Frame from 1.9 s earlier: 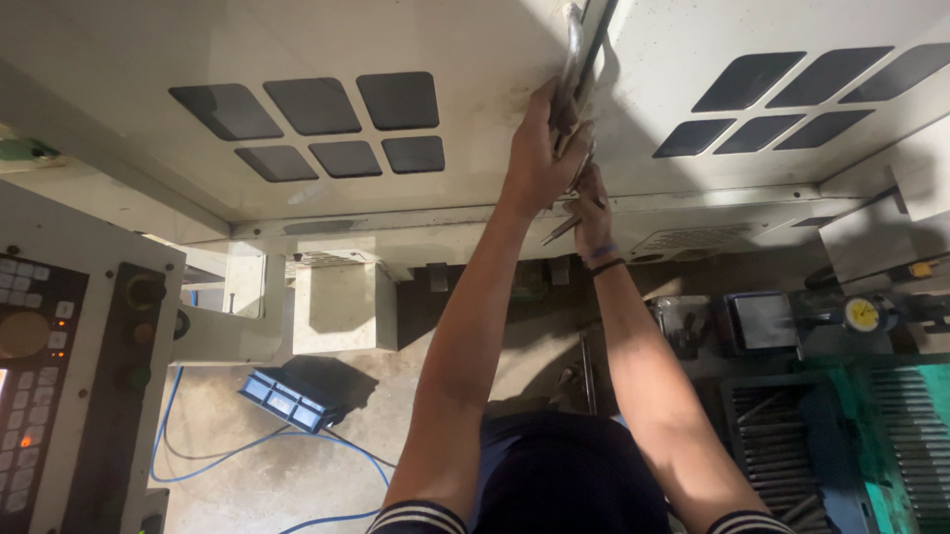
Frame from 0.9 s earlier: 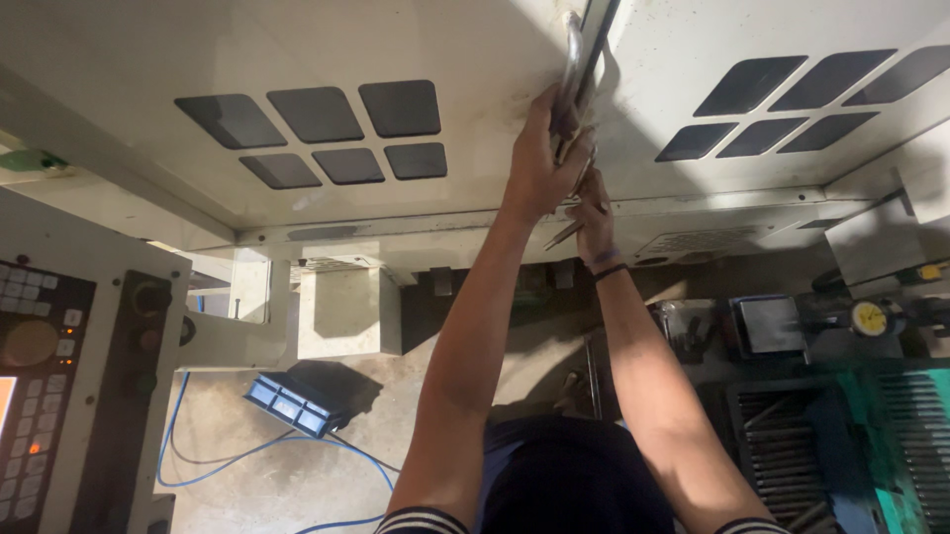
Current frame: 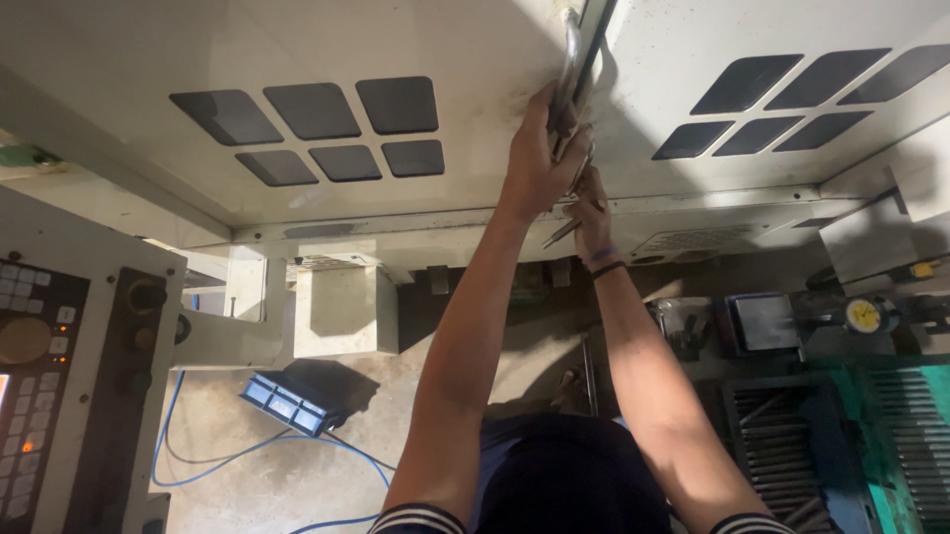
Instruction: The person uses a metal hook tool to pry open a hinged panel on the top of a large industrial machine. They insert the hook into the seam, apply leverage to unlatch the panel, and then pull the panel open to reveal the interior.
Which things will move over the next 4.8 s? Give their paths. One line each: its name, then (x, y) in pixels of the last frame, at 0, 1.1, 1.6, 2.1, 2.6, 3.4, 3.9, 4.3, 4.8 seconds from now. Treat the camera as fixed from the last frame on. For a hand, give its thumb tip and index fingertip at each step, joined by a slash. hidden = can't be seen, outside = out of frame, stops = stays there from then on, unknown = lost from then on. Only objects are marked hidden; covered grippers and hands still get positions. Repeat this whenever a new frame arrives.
thin metal rod tool: (564, 230) (564, 231) (562, 226) (554, 231) (547, 234) (550, 242) (547, 239) (550, 238) (560, 240)
left hand: (587, 133)/(564, 82) (584, 134)/(559, 84) (582, 138)/(552, 85) (588, 143)/(557, 90) (583, 142)/(555, 89) (578, 155)/(552, 105) (574, 156)/(551, 107) (580, 155)/(553, 101) (579, 145)/(553, 96)
right hand: (570, 201)/(570, 150) (570, 196)/(576, 148) (559, 194)/(564, 144) (535, 194)/(540, 161) (545, 197)/(550, 156) (546, 205)/(559, 163) (544, 207)/(560, 159) (549, 197)/(560, 157) (554, 212)/(558, 153)

